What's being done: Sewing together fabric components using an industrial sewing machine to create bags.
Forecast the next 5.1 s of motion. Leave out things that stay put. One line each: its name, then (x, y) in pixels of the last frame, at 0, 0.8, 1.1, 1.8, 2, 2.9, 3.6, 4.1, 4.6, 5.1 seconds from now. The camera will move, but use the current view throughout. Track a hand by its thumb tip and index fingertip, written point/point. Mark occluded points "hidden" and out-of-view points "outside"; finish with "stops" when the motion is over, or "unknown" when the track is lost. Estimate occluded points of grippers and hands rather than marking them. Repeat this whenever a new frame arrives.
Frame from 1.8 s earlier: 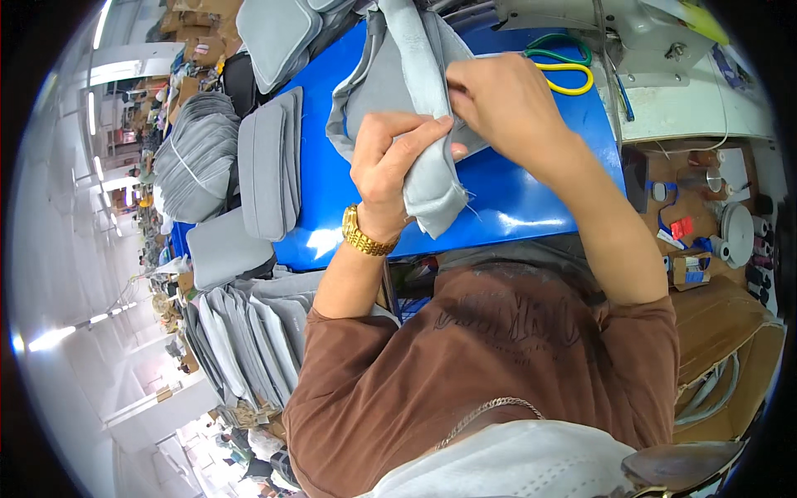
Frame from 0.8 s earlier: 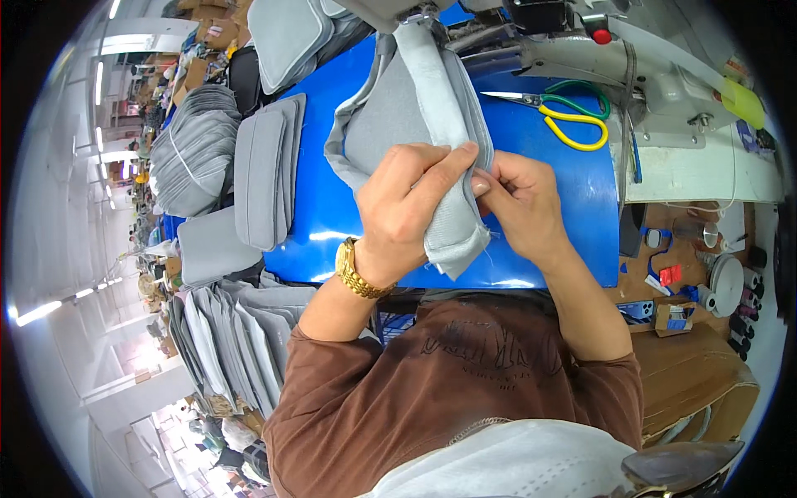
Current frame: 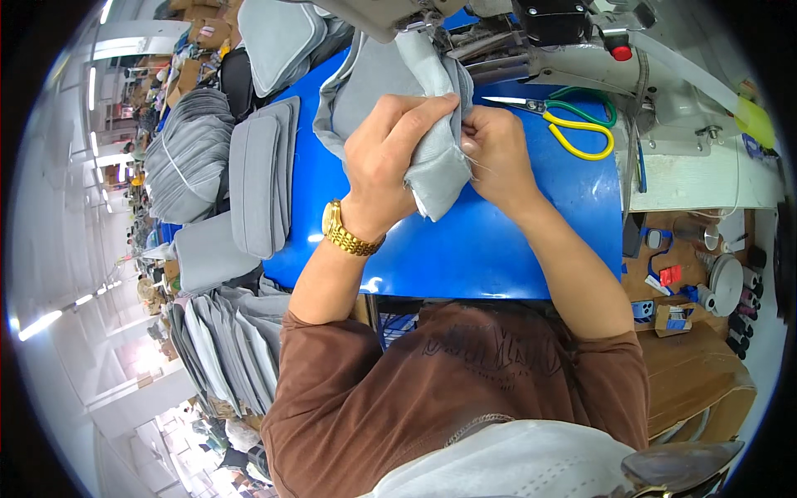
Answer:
gray fabric bag body with side gusset: (405, 100) (439, 200) (450, 200) (460, 195) (457, 193) (448, 183) (442, 152) (432, 117) (424, 103) (428, 85)
left hand: (454, 142)/(457, 102) (455, 127)/(460, 76) (450, 119)/(457, 76) (449, 96)/(452, 59) (441, 106)/(458, 67) (461, 139)/(460, 95) (459, 214)/(474, 171) (445, 124)/(460, 85) (454, 163)/(449, 126) (431, 107)/(450, 78)
right hand: (429, 124)/(446, 132) (451, 114)/(469, 128) (458, 107)/(482, 123) (462, 111)/(495, 128) (463, 146)/(509, 155) (466, 149)/(511, 162) (473, 217)/(486, 225) (456, 127)/(483, 143) (440, 149)/(454, 169) (423, 119)/(422, 129)

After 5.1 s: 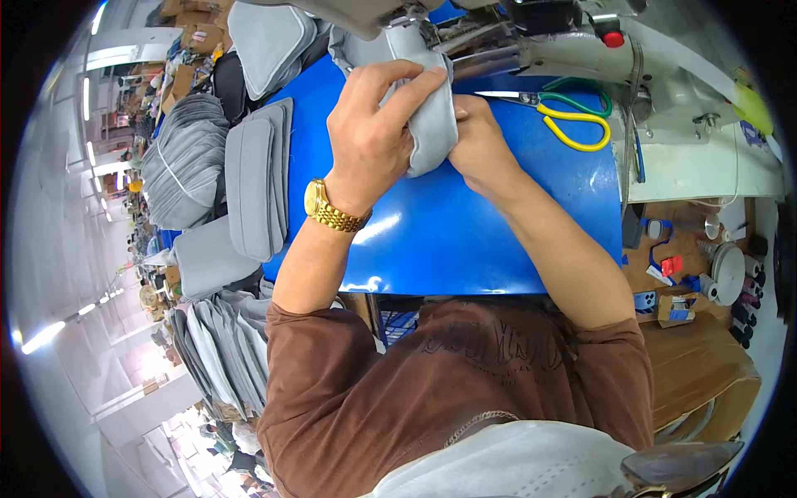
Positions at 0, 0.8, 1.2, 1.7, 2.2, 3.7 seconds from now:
gray fabric bag body with side gusset: (417, 81) (412, 138) (424, 150) (432, 139) (424, 120) (395, 102)
left hand: (421, 103)/(438, 73) (416, 97)/(445, 65) (408, 97)/(446, 69) (436, 145)/(466, 117) (410, 98)/(436, 66) (444, 129)/(390, 68)
right hand: (414, 116)/(414, 126) (431, 93)/(428, 121) (452, 117)/(473, 128) (467, 159)/(492, 171) (459, 122)/(495, 139) (424, 124)/(446, 133)

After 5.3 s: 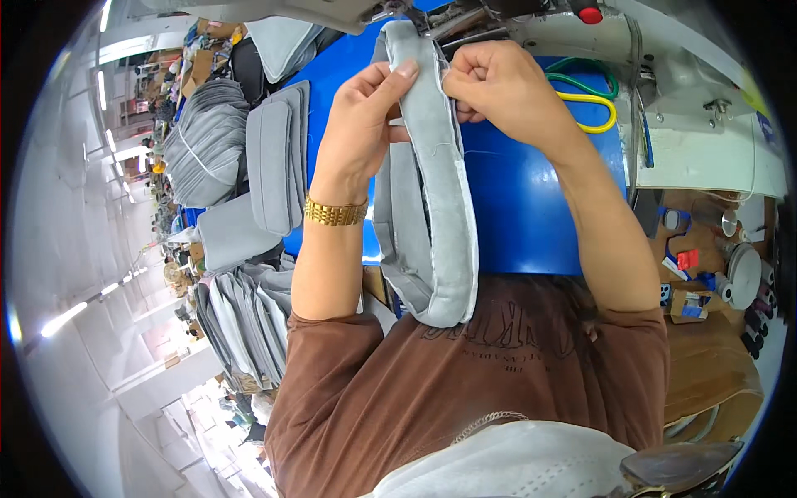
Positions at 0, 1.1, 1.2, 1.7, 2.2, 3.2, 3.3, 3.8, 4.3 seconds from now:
gray fabric bag body with side gusset: (430, 181) (448, 170) (450, 173) (445, 148) (430, 130) (388, 79) (384, 75) (387, 82) (378, 84)
left hand: (409, 60)/(418, 76) (418, 73)/(430, 97) (418, 80)/(430, 102) (412, 60)/(426, 78) (454, 126)/(442, 140) (419, 29)/(428, 46) (421, 29)/(430, 46) (429, 27)/(429, 22) (443, 61)/(446, 43)
right hand: (445, 80)/(460, 96) (454, 94)/(476, 115) (452, 92)/(473, 112) (576, 21)/(573, 47) (474, 149)/(489, 178) unknown

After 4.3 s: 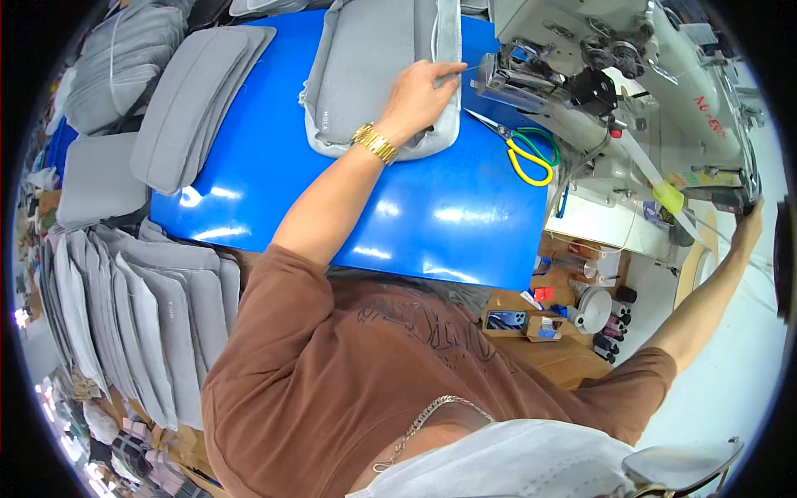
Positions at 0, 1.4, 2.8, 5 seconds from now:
gray fabric bag body with side gusset: (380, 68) (357, 174) (400, 186) (388, 263)
left hand: (454, 84)/(462, 72) (271, 153)/(259, 143) (297, 130)/(290, 112) (271, 195)/(273, 177)
right hand: (755, 201)/(743, 191) (375, 252)/(375, 240) (309, 196)/(301, 170) unknown

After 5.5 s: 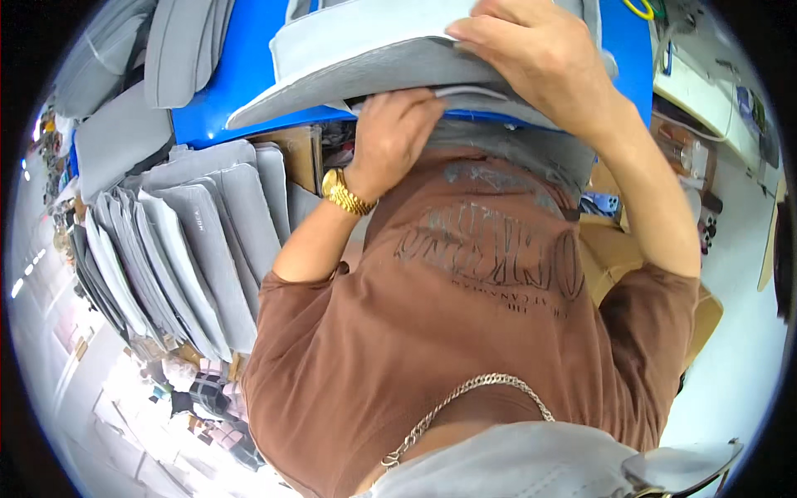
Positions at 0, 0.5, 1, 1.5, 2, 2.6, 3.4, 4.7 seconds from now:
gray fabric bag body with side gusset: (461, 97) (442, 65) (436, 72) outside outside outside outside hidden
gray fabric back panel: (392, 52) (419, 28) (434, 15) outside hidden hidden hidden outside
left hand: (433, 114)/(438, 101) (427, 120)/(435, 107) (409, 68)/(415, 58) unknown
right hand: (449, 33)/(448, 24) outside (468, 51)/(464, 39) outside outside unknown

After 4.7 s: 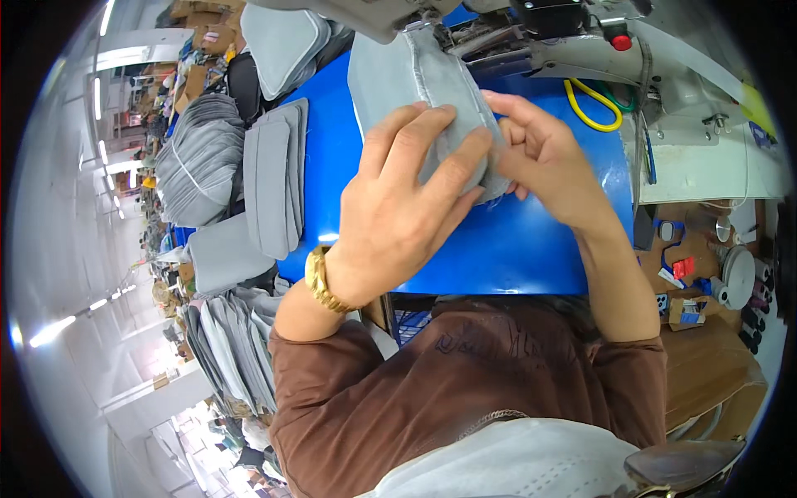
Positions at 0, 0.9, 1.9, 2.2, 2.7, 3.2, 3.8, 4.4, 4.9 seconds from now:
gray fabric bag body with side gusset: (417, 100) (414, 78) (404, 87) (402, 84) (397, 68) (392, 67) (368, 93) (427, 171) (427, 147)
gray fabric back panel: (496, 174) (479, 145) (473, 86) (468, 89) (464, 85) (469, 87) (480, 170) (485, 242) (512, 205)
left hand: (467, 193)/(488, 135) (456, 123)/(464, 97) (454, 157)/(439, 105) (422, 163)/(446, 98) (423, 128)/(440, 89) (452, 110)/(466, 77) (466, 79)/(457, 64) (421, 62)/(421, 50) (490, 225)/(490, 159)
right hand: (491, 145)/(474, 106) (473, 133)/(458, 99) (442, 132)/(431, 123) (452, 140)/(449, 147) (438, 118)/(454, 140) (440, 111)/(443, 139) (437, 109)/(444, 122) (461, 103)/(471, 125) (473, 112)/(493, 134)

